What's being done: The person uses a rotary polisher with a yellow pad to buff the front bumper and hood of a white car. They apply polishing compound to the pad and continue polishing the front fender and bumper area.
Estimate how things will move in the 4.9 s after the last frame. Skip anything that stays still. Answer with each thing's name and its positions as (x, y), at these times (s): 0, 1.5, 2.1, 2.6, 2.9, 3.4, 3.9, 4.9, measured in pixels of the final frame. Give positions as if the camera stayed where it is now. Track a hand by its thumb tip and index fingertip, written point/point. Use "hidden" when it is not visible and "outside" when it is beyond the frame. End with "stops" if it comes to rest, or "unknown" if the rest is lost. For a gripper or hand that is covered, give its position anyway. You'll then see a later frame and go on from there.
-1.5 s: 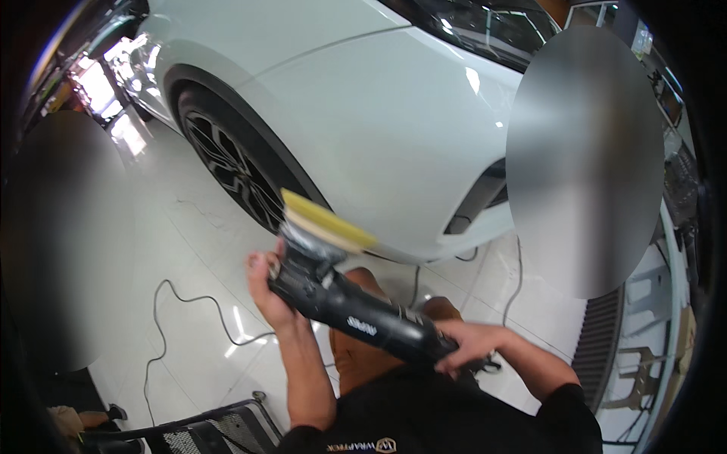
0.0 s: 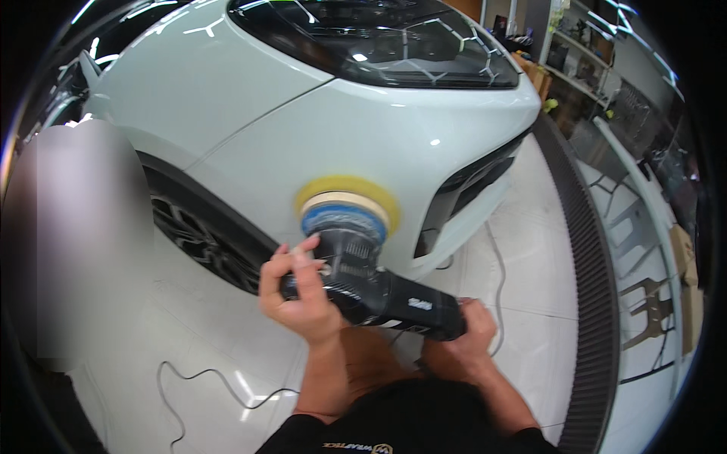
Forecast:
black rotary polisher with yellow pad: (375, 289) (410, 266) (404, 318) (376, 292) (394, 310) (437, 294) (445, 257) (494, 234)
left hand: (294, 251)/(304, 260) (292, 216)/(308, 224) (298, 313)/(314, 313) (206, 256)/(227, 259) (251, 292)/(268, 291) (291, 293)/(308, 289) (265, 79)/(269, 108) (497, 49)/(462, 72)
right hand: (443, 322)/(458, 308) (505, 314)/(506, 280) (509, 325)/(492, 306) (490, 320)/(483, 294) (501, 323)/(487, 299) (519, 301)/(508, 274) (506, 342)/(495, 306) (505, 364)/(490, 341)

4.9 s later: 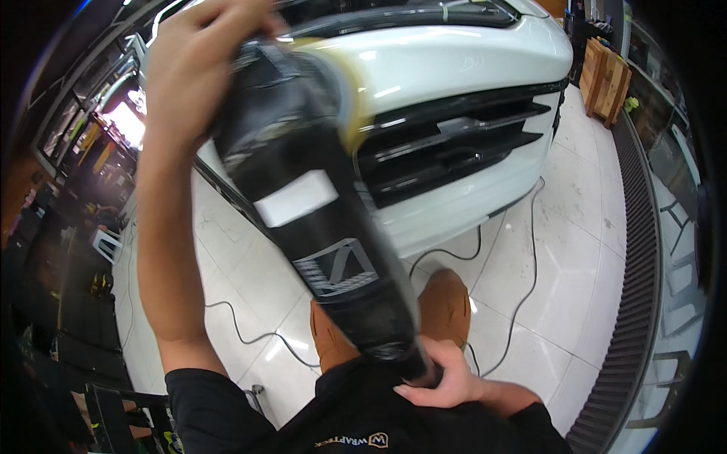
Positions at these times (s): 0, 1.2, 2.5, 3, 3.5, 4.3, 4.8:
black rotary polisher with yellow pad: (312, 210) (261, 179) (226, 224) (294, 147) (263, 210) (309, 247) (307, 248)
left hand: outside/(275, 26) (137, 60)/(183, 61) (157, 162)/(175, 168) unknown
right hand: (400, 391)/(396, 356) (358, 361)/(363, 341) (315, 311)/(305, 259) (351, 292)/(381, 210) (403, 311)/(402, 247) (472, 342)/(473, 287) (442, 338)/(440, 298)

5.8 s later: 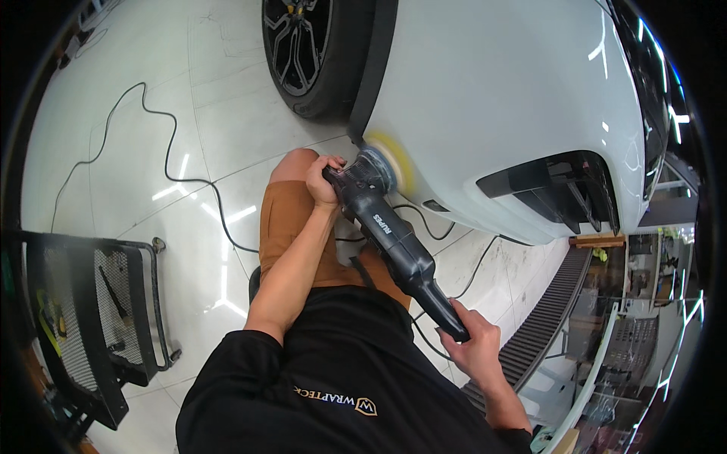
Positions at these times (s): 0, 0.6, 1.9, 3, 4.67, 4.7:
black rotary polisher with yellow pad: (384, 227) (384, 229) (486, 185) (574, 89) (592, 172) (578, 150)
left hand: (319, 157)/(333, 165) (320, 161)/(330, 172) (440, 53)/(448, 82) unknown
right hand: (442, 332)/(452, 300) (450, 334)/(457, 304) (498, 328)/(513, 300) (486, 308)/(515, 263) (423, 348)/(463, 287) (422, 341)/(466, 275)

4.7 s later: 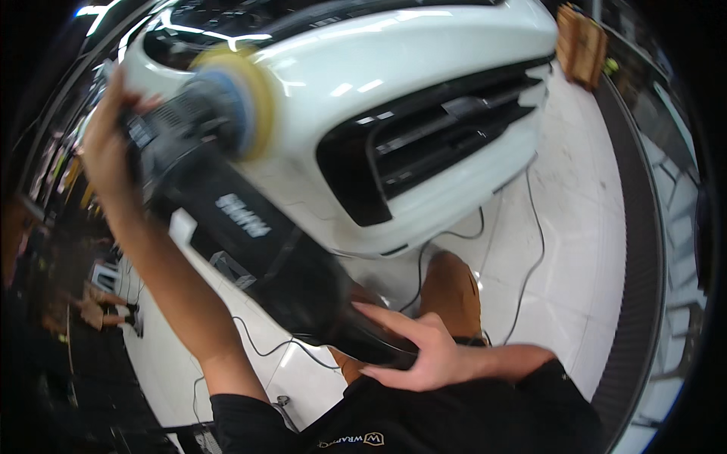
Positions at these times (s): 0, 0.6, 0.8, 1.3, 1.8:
black rotary polisher with yellow pad: (239, 216) (330, 285) (351, 292) (390, 294) (438, 255)
left hand: (127, 94)/(120, 57) (224, 262)/(242, 265) (254, 275)/(271, 277) (327, 286)/(342, 292) (477, 237)/(468, 242)
right hand: (373, 371)/(363, 305) (429, 328)/(421, 306) (440, 326)/(436, 304) (453, 312)/(454, 288) (464, 297)/(466, 285)

